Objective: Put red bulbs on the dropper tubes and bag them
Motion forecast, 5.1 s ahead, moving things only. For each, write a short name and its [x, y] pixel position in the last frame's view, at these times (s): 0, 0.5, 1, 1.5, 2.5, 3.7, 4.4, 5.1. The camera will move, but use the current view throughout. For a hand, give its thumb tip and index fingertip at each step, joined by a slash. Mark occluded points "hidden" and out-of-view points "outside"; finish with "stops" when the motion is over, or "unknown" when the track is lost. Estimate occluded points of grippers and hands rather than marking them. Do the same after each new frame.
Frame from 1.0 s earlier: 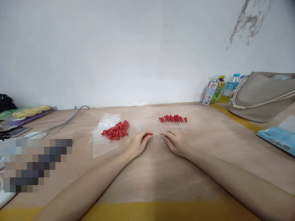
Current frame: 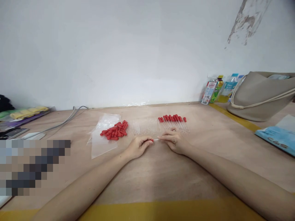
red rubber bulb: [151, 141] [151, 143] [149, 140] [148, 143] [166, 120] hidden hidden hidden
clear dropper tube: [157, 140] [158, 141] [158, 139] [157, 142] [169, 125] hidden hidden hidden
clear dropper tube: hidden hidden hidden hidden hidden [157, 124] [157, 142] [156, 142]
left hand: [152, 141]/[154, 144] [155, 145]/[157, 143] [152, 142]/[154, 139] [153, 145]/[154, 144] [151, 143]/[152, 141] [150, 142]/[151, 142] [125, 120]/[124, 121] [126, 120]/[123, 119]
right hand: [165, 139]/[158, 139] [161, 141]/[161, 144] [164, 139]/[161, 139] [162, 141]/[163, 144] [166, 122]/[169, 128] [161, 127]/[163, 128] [161, 144]/[159, 138] [161, 144]/[159, 141]

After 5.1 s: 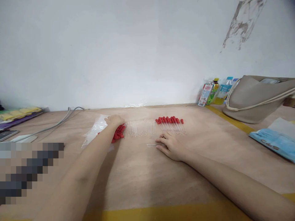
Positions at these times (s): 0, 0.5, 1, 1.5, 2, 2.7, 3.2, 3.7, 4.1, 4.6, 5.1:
red rubber bulb: hidden [128, 122] [142, 142] [144, 142] [144, 144] [144, 148] [146, 143] [170, 115] [170, 117] hidden hidden
clear dropper tube: [153, 145] [153, 145] [153, 139] [152, 142] [152, 144] [152, 146] [154, 144] [173, 121] [169, 122] [165, 125] [160, 127]
left hand: [123, 122]/[120, 121] [127, 119]/[128, 120] [145, 143]/[145, 142] [146, 143]/[147, 143] [147, 146]/[148, 146] [149, 149]/[148, 150] [148, 148]/[148, 138] [146, 146]/[146, 146] [146, 147]/[147, 146] [143, 142]/[142, 142] [125, 136]/[124, 138]
right hand: [158, 146]/[156, 143] [159, 144]/[157, 146] [159, 141]/[155, 139] [157, 144]/[154, 145] [157, 144]/[154, 144] [154, 146]/[155, 150] [156, 144]/[157, 148] [171, 120]/[173, 124] [167, 122]/[169, 125] [156, 124]/[159, 128] [164, 129]/[165, 130]

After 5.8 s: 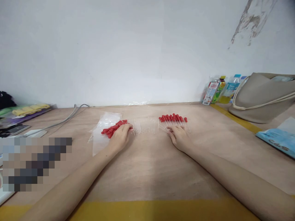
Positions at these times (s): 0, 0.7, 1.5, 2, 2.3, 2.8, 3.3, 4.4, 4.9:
clear dropper tube: [165, 129] [156, 136] hidden hidden hidden hidden hidden hidden hidden
red rubber bulb: [131, 127] [146, 137] [148, 138] [149, 142] [149, 140] [148, 142] [149, 144] [165, 116] hidden
clear dropper tube: [165, 129] [156, 136] [155, 139] [156, 141] [155, 139] [156, 142] [154, 143] [167, 122] hidden
left hand: [132, 130]/[133, 129] [148, 139]/[145, 137] [149, 140]/[151, 140] [151, 144]/[153, 143] [150, 142]/[153, 140] [151, 144]/[154, 142] [152, 146]/[156, 143] [146, 142]/[150, 137] [146, 142]/[149, 139]
right hand: [170, 132]/[167, 130] [162, 139]/[161, 140] [160, 141]/[159, 142] [161, 140]/[159, 142] [160, 140]/[158, 140] [159, 142]/[155, 142] [157, 143]/[153, 145] [166, 120]/[170, 125] [158, 122]/[160, 125]

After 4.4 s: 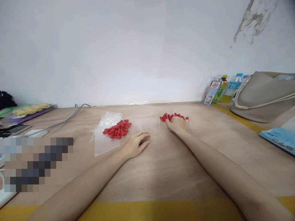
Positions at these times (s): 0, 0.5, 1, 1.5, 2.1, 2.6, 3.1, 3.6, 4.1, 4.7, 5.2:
red rubber bulb: hidden hidden hidden hidden [138, 123] [149, 136] [150, 136] [152, 144] [151, 145] [151, 144] [161, 122]
clear dropper tube: hidden hidden [162, 125] [161, 139] [163, 136] [159, 135] [158, 138] [159, 142] [158, 144] [157, 143] [167, 129]
left hand: [148, 142]/[152, 136] [149, 142]/[151, 139] [147, 139]/[147, 136] [132, 122]/[131, 124] [141, 125]/[140, 123] [151, 137]/[149, 134] [152, 139]/[154, 137] [155, 145]/[156, 144] [155, 147]/[155, 146] [156, 145]/[157, 144] [152, 143]/[152, 134]
right hand: [168, 119]/[171, 124] [160, 122]/[162, 125] [164, 126]/[165, 127] [166, 139]/[163, 139] [168, 138]/[166, 138] [166, 137]/[161, 135] [162, 140]/[157, 138] [162, 141]/[158, 141] [161, 144]/[161, 146] [158, 143]/[158, 147] [169, 129]/[166, 130]

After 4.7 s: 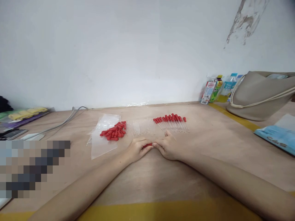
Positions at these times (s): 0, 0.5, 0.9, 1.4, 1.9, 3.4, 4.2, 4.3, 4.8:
red rubber bulb: [148, 145] [158, 123] [165, 118] hidden hidden hidden hidden hidden hidden
clear dropper tube: [154, 144] [164, 129] [168, 123] hidden hidden hidden hidden hidden hidden
clear dropper tube: hidden hidden hidden hidden hidden [161, 130] [160, 136] [157, 138] [157, 141]
left hand: [153, 146]/[154, 145] [149, 144]/[149, 135] [151, 146]/[155, 142] [151, 145]/[156, 142] [151, 145]/[155, 142] [126, 120]/[123, 119] [149, 140]/[150, 140] [149, 140]/[150, 139] [149, 141]/[151, 141]
right hand: [155, 144]/[156, 148] [166, 129]/[164, 130] [166, 120]/[169, 125] [155, 124]/[158, 128] [154, 126]/[156, 127] [166, 134]/[164, 133] [164, 138]/[160, 136] [163, 140]/[159, 138] [161, 143]/[157, 141]

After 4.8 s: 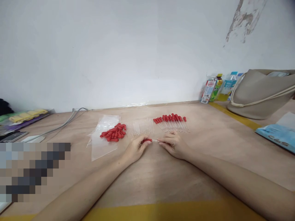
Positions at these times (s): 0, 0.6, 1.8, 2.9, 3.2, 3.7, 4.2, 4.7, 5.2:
red rubber bulb: [148, 139] [149, 145] [148, 145] [168, 113] [168, 115] hidden hidden hidden hidden
clear dropper tube: [157, 141] [157, 144] [157, 144] [172, 119] [171, 121] hidden hidden hidden hidden
left hand: [150, 142]/[151, 141] [153, 147]/[154, 147] [152, 147]/[154, 145] [151, 148]/[154, 142] [151, 148]/[155, 144] [151, 148]/[155, 145] [151, 148]/[155, 145] [127, 125]/[126, 123] [127, 127]/[127, 128]
right hand: [161, 143]/[157, 142] [161, 145]/[161, 148] [160, 143]/[163, 148] [171, 117]/[175, 125] [170, 120]/[174, 124] [154, 124]/[157, 127] [153, 125]/[155, 127] [167, 136]/[164, 132] [166, 136]/[162, 135]

